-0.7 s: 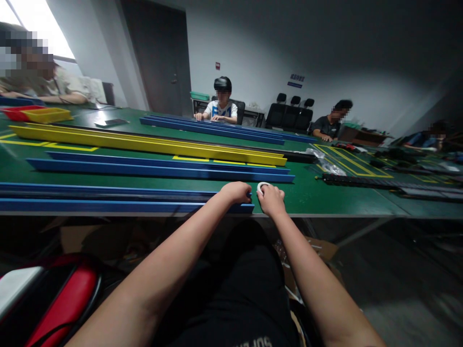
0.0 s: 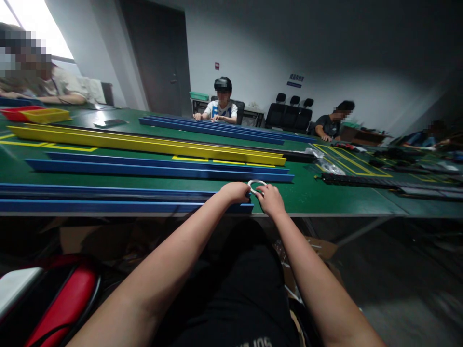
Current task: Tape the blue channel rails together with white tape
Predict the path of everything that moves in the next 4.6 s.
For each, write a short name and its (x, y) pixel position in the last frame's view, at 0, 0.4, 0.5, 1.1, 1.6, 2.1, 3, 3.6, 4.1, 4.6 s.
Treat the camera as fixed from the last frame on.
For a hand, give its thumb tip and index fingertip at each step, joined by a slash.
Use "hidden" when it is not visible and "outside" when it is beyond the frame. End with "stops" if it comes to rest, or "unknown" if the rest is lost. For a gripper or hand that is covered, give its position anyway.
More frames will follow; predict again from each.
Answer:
white tape roll: (258, 186) (258, 186) (258, 186) (257, 186) (258, 187) (259, 186) (238, 186) stops
blue channel rail with dark insert: (122, 200) (124, 200) (123, 200) (119, 199) (117, 199) (120, 197) (112, 200) (147, 200) (157, 200) (153, 200)
left hand: (249, 201)/(247, 197) (249, 201)/(248, 197) (248, 201)/(248, 197) (224, 200)/(230, 196) (192, 198)/(193, 195) (165, 197)/(162, 193) (160, 196)/(156, 196) (222, 197)/(221, 196) (237, 199)/(234, 196) (211, 199)/(206, 196)
right hand: (257, 193)/(257, 189) (257, 192)/(258, 189) (257, 192)/(258, 189) (257, 193)/(258, 191) (259, 190)/(261, 189) (252, 192)/(250, 189) (202, 195)/(213, 194) (265, 195)/(266, 196) (250, 190)/(252, 195) (238, 192)/(241, 196)

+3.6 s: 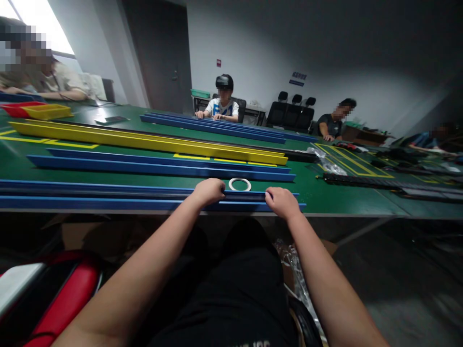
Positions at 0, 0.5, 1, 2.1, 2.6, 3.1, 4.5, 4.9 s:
blue channel rail with dark insert: (148, 198) (158, 198) (154, 198) (157, 199) (157, 199) (154, 199) stops
left hand: (223, 196)/(222, 194) (238, 198)/(235, 195) (212, 198)/(206, 195) (216, 198)/(214, 195) (207, 198)/(209, 193) stops
right hand: (266, 194)/(266, 195) (251, 190)/(252, 194) (239, 191)/(242, 195) (240, 190)/(242, 195) (239, 192)/(239, 192) (227, 206)/(225, 202) (219, 210)/(223, 202) (216, 209)/(223, 198)

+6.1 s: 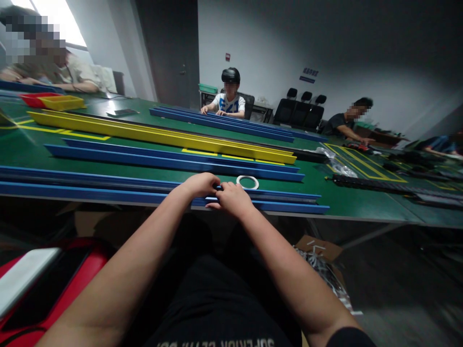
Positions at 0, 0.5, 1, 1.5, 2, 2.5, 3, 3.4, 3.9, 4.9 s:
blue channel rail with dark insert: (165, 192) (172, 191) (194, 196) (186, 194) (181, 194) (210, 197) (232, 199) (242, 199) (255, 203) (296, 202)
left hand: (217, 193)/(214, 192) (227, 193)/(225, 193) (264, 197)/(263, 194) (224, 194)/(220, 190) (205, 192)/(200, 192) (254, 196)/(250, 194) (270, 197)/(270, 193) (241, 194)/(242, 191) (209, 192)/(205, 192) (268, 194)/(260, 193)
right hand: (208, 206)/(218, 196) (220, 206)/(229, 197) (265, 197)/(268, 197) (247, 191)/(251, 188) (211, 189)/(222, 189) (266, 194)/(268, 194) (286, 192)/(288, 196) (254, 192)/(258, 194) (232, 191)/(238, 191) (286, 190)/(286, 197)

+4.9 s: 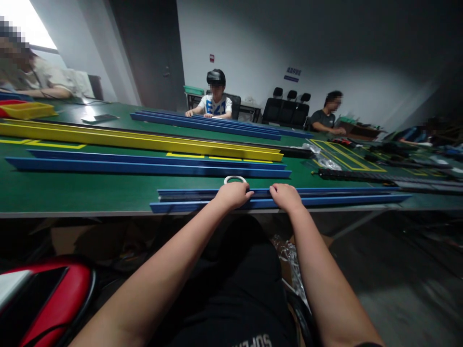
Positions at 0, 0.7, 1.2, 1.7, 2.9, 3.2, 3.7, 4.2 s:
blue channel rail with dark insert: (282, 199) (287, 199) (301, 196) (305, 195) (320, 196) (320, 196) (322, 196) (324, 196)
left hand: (254, 193)/(246, 192) (228, 209)/(222, 191) (254, 206)/(243, 190) (236, 204)/(228, 189) (238, 196)/(235, 184) (230, 198)/(229, 184) (220, 201)/(215, 186) (219, 200)/(217, 193)
right hand: (271, 188)/(273, 194) (237, 191)/(241, 193) (259, 189)/(260, 190) (256, 188)/(260, 192) (249, 186)/(251, 188) (239, 186)/(240, 189) stops

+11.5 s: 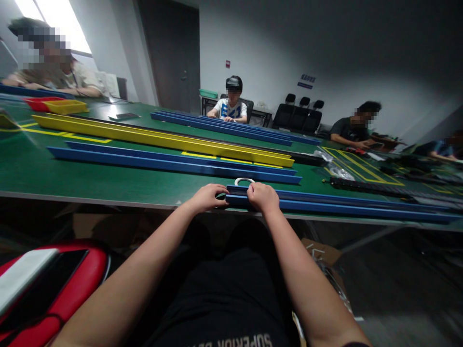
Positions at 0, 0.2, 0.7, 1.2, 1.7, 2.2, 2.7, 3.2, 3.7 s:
left hand: (228, 203)/(229, 195) (228, 204)/(230, 192) (230, 206)/(232, 192) (230, 204)/(232, 194) (228, 188)/(230, 194) (233, 192)/(230, 194) (241, 186)/(240, 187) (252, 193)/(247, 186) (256, 201)/(244, 191)

